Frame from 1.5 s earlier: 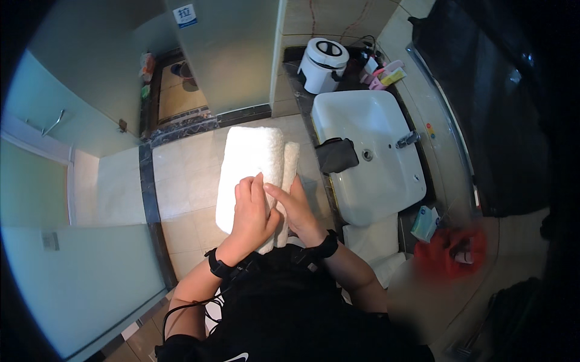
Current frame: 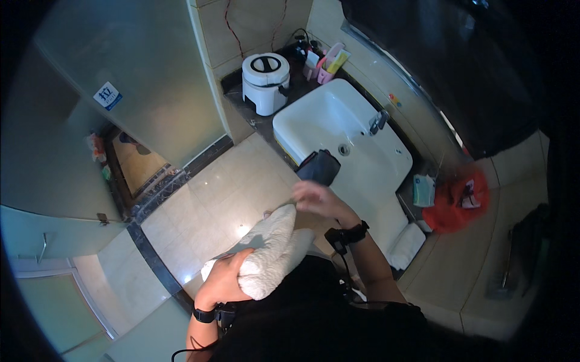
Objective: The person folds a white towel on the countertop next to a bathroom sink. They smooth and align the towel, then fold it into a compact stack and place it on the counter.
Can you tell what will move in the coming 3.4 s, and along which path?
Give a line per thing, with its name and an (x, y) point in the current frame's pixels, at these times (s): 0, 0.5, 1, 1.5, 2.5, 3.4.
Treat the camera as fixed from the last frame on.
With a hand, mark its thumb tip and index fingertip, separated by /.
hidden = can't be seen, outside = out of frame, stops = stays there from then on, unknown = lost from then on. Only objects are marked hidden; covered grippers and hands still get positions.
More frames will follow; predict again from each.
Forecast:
folded white towel stack: (269, 252) (255, 210) (238, 210) (181, 210) (186, 180) (190, 162)
dark gray fabric pouch: (318, 168) (315, 168) (308, 156) (190, 155) (208, 125) (233, 101)
left hand: (260, 289)/(254, 251) (257, 248)/(237, 216) (249, 243)/(227, 212) (178, 242)/(165, 218) (211, 52)/(216, 52) (240, 98)/(244, 93)
right hand: (301, 212)/(294, 194) (311, 181)/(316, 161) (313, 156)/(313, 149) (196, 159)/(198, 148) (228, 173)/(204, 156) (241, 103)/(240, 101)

